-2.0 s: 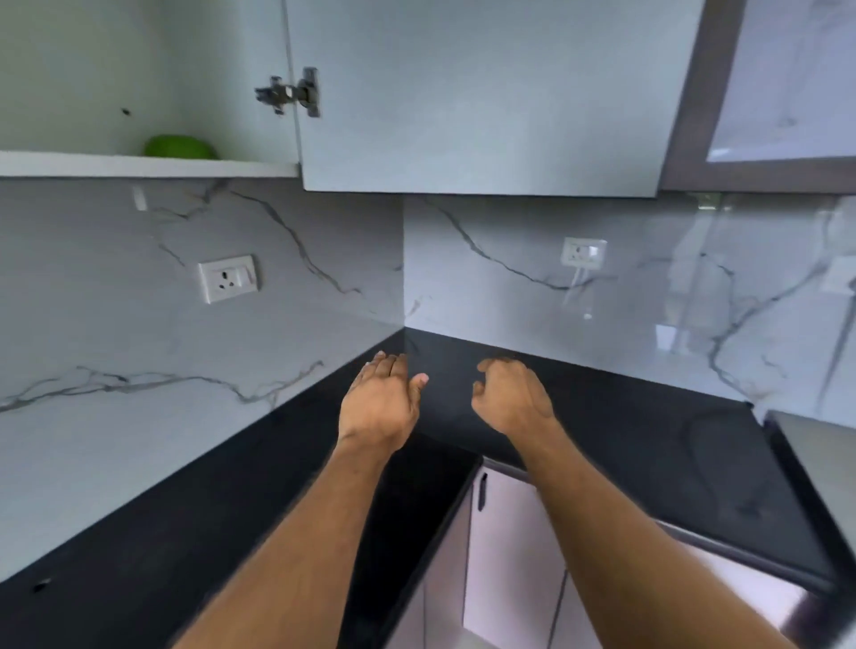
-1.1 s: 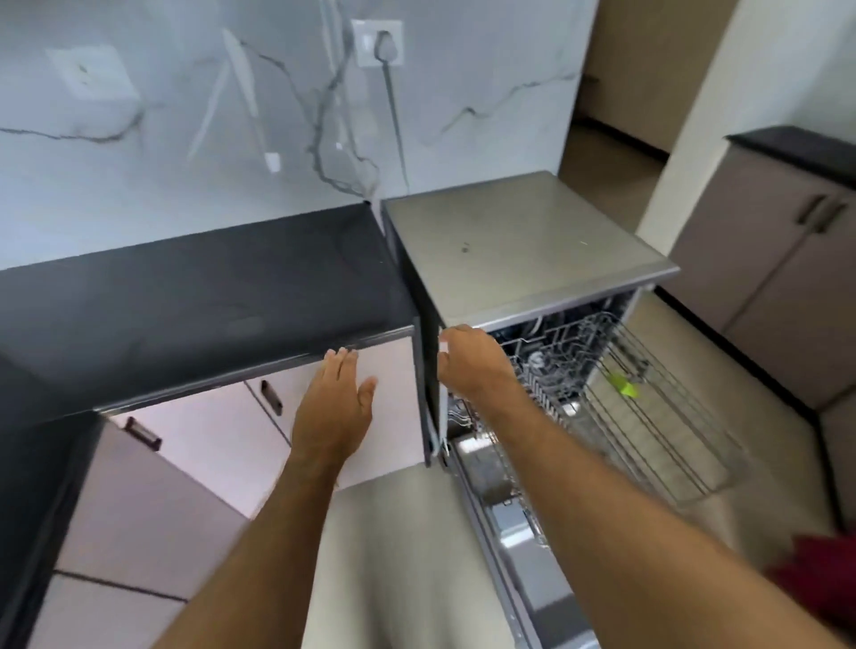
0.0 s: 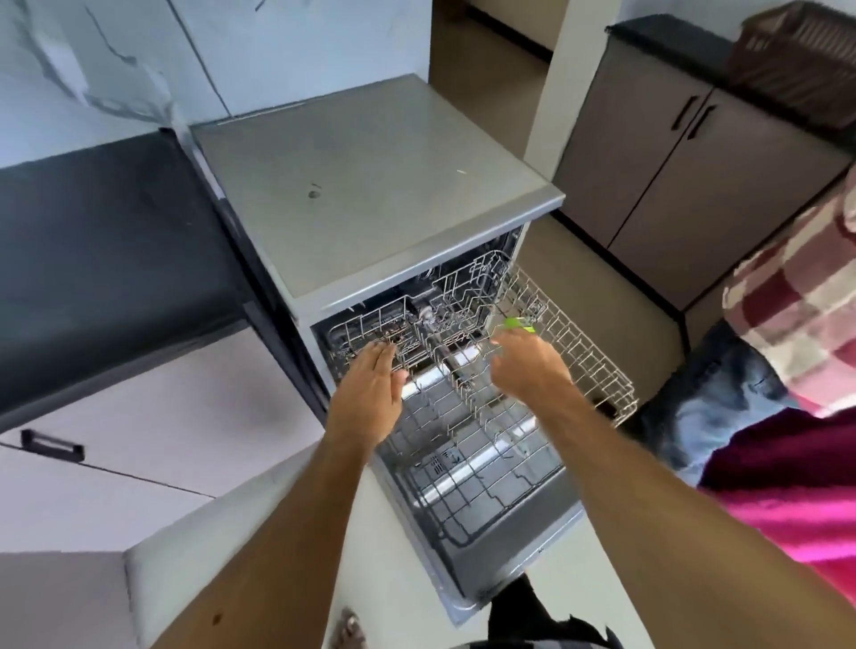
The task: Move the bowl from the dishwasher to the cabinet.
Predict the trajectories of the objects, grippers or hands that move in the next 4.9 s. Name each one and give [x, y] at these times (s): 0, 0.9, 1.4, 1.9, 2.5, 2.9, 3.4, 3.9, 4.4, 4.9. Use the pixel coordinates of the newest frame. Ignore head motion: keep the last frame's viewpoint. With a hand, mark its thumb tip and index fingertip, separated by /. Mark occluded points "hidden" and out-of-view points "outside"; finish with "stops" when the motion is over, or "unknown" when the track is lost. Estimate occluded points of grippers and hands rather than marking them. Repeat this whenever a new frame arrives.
small green bowl: [518, 325] [518, 325] [509, 325] [521, 332] [479, 340] [356, 355] [80, 469] hidden hidden hidden
left hand: [403, 371]/[389, 343] [492, 344]/[476, 328] [493, 365]/[478, 351] [477, 357]/[462, 339] [410, 366]/[395, 330] [253, 443]/[224, 394] outside unknown
right hand: [500, 356]/[494, 347] [534, 345]/[518, 318] [527, 345]/[513, 309] [534, 346]/[524, 316] [470, 357]/[492, 325] [343, 383]/[372, 324] [63, 540]/[113, 425] unknown

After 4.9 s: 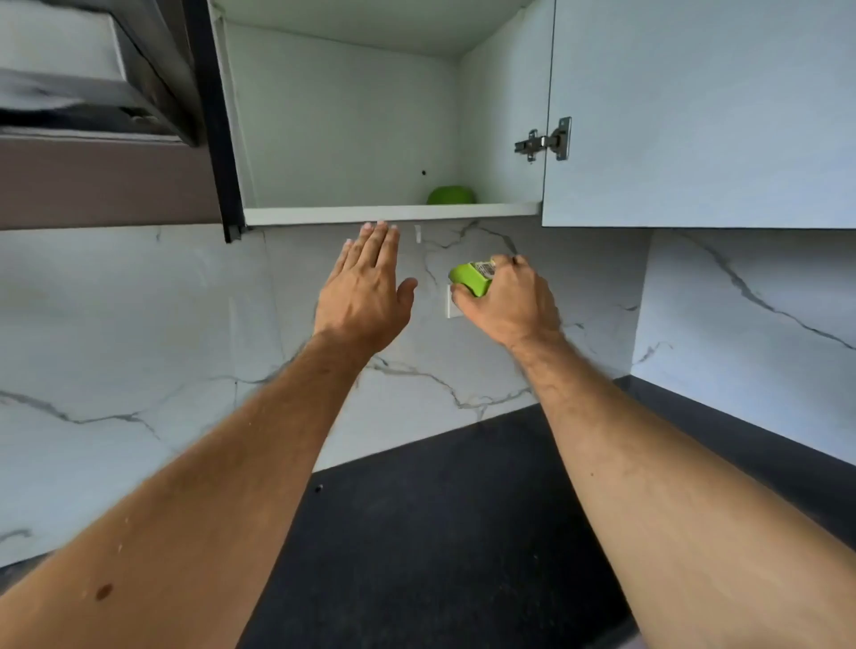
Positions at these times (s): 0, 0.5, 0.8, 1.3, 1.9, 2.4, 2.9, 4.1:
small green bowl: [472, 277] [462, 169] [483, 162] [475, 186] [471, 193] hidden hidden [484, 197]
left hand: [409, 275]/[387, 222] [404, 168]/[380, 135] [406, 145]/[395, 124] [416, 168]/[405, 158] [409, 187]/[404, 170] [408, 192]/[403, 175] [408, 193]/[402, 174] [396, 182]/[397, 167]
right hand: [452, 283]/[494, 268] [447, 173]/[480, 165] [468, 167]/[497, 162] [467, 190]/[484, 188] [462, 202]/[469, 180] [459, 202]/[470, 186] [467, 201]/[470, 196] [479, 170]/[479, 190]

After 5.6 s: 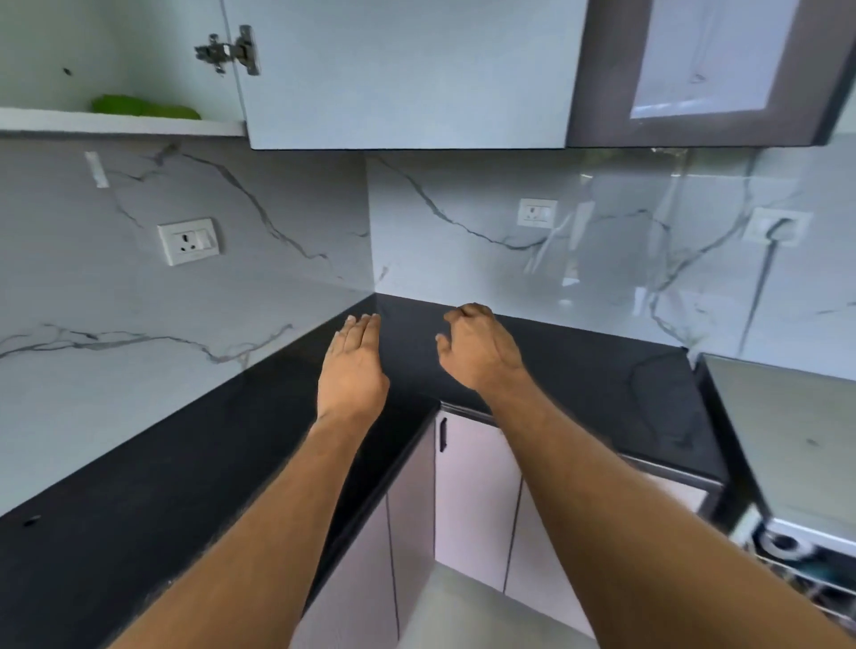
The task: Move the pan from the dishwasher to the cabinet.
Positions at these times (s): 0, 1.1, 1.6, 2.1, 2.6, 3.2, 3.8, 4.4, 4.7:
wire dishwasher rack with spray arm: [809, 595] [809, 595] [809, 595] [809, 595] [809, 595] [809, 595] [809, 595] outside outside
left hand: [360, 362]/[366, 305] [811, 548]/[799, 476] outside outside outside outside outside outside outside
right hand: [441, 333]/[451, 316] outside outside outside outside outside outside outside outside

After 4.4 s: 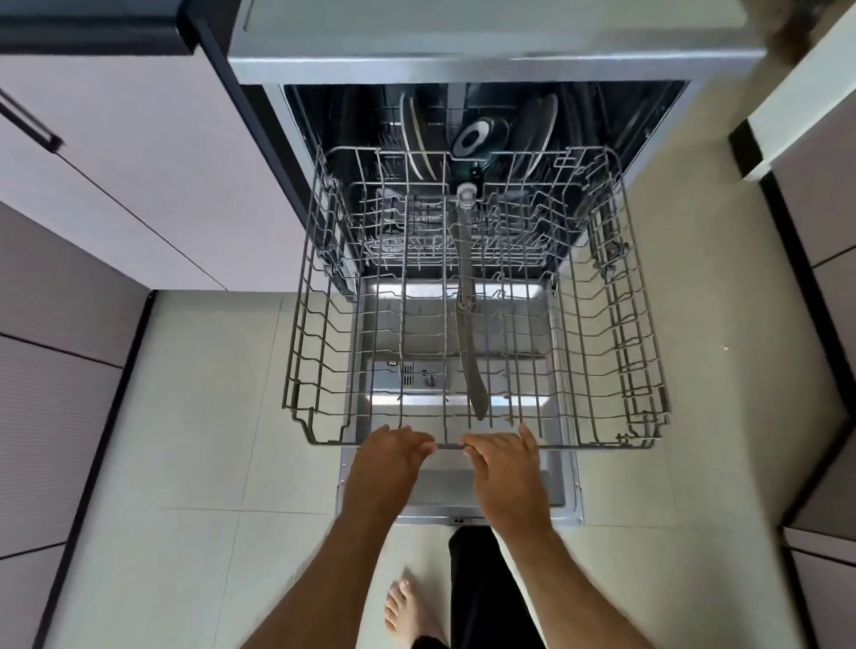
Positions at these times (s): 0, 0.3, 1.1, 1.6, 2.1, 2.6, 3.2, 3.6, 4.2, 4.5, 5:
wire dishwasher rack with spray arm: [471, 301] [470, 300] [468, 266] [472, 239] [472, 187] [469, 165] [469, 163] [469, 163] [466, 148] stops
left hand: [429, 434]/[435, 434] [438, 431]/[439, 443] [422, 382]/[430, 396] [427, 339]/[433, 355] [434, 254]/[436, 272] [433, 206]/[429, 222] [430, 166]/[428, 174] [428, 159]/[428, 164] [426, 158]/[425, 162] [421, 180]/[414, 165] [418, 239]/[403, 229]
right hand: [468, 445]/[460, 437] [475, 442]/[473, 441] [464, 394]/[461, 394] [467, 347]/[464, 352] [471, 264]/[466, 268] [465, 219]/[460, 221] [460, 170]/[459, 170] [461, 164]/[458, 163] [457, 166]/[458, 160] [467, 210]/[468, 181] [460, 257]/[459, 222]

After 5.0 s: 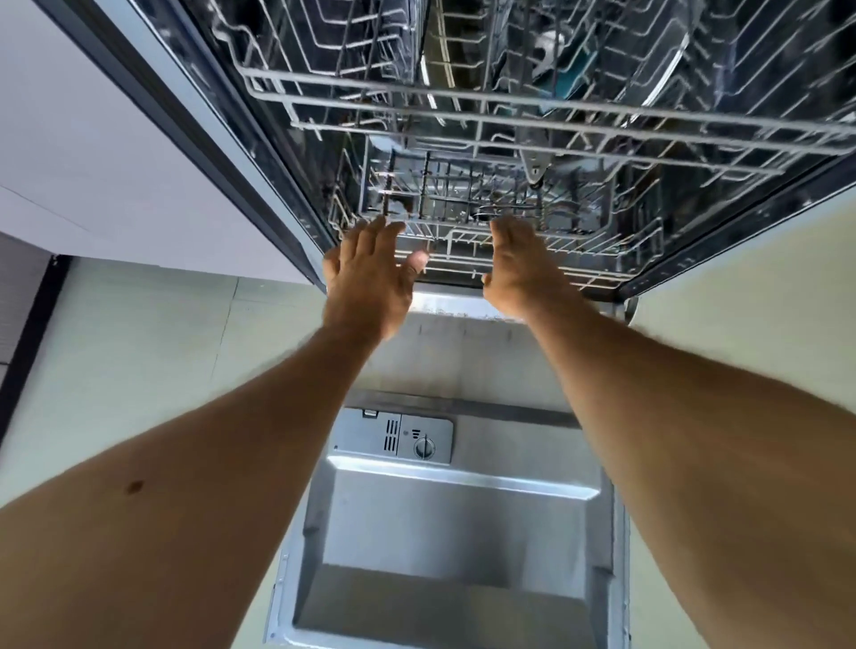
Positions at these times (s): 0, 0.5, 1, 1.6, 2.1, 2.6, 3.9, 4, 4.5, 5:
wire dishwasher rack with cutlery tray: [488, 207] [490, 216] [489, 266] [485, 352] [484, 408] [482, 433] [472, 420] stops
teal frying pan with black handle: [555, 60] [555, 60] [555, 60] [555, 60] [555, 60] [555, 60] [555, 60] [555, 60] [523, 330] [519, 325]
left hand: [421, 248]/[398, 221] [423, 261]/[405, 230] [421, 334]/[399, 289] [399, 477]/[383, 411] [403, 551]/[388, 461] [419, 562]/[404, 481] [461, 511]/[444, 450] [471, 492]/[456, 437] [498, 403]/[479, 365] [505, 381]/[485, 348]
right hand: [495, 275]/[500, 213] [492, 258]/[486, 242] [471, 361]/[468, 336] [452, 497]/[443, 472] [438, 596]/[429, 568] outside/[424, 620] [478, 515]/[498, 493] [491, 487]/[515, 463] [499, 430]/[519, 429] [520, 431]/[524, 422]

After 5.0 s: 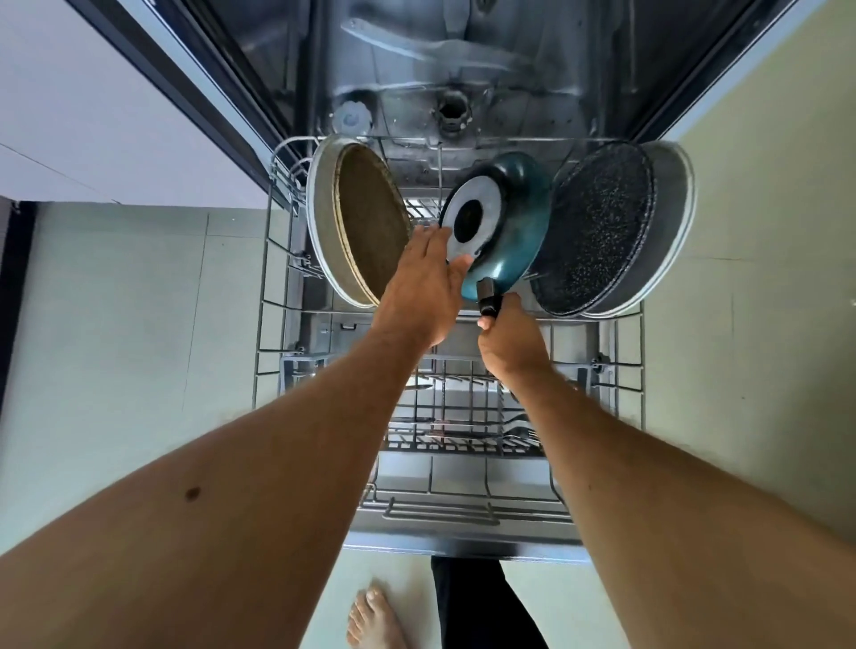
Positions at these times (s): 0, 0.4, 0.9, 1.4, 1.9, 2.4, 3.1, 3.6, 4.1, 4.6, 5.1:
teal frying pan with black handle: [495, 225] [479, 211] hidden hidden hidden hidden hidden hidden hidden hidden hidden
left hand: [464, 253]/[445, 227] [425, 200]/[400, 161] unknown
right hand: [491, 316]/[496, 309] [494, 354]/[505, 322] outside unknown

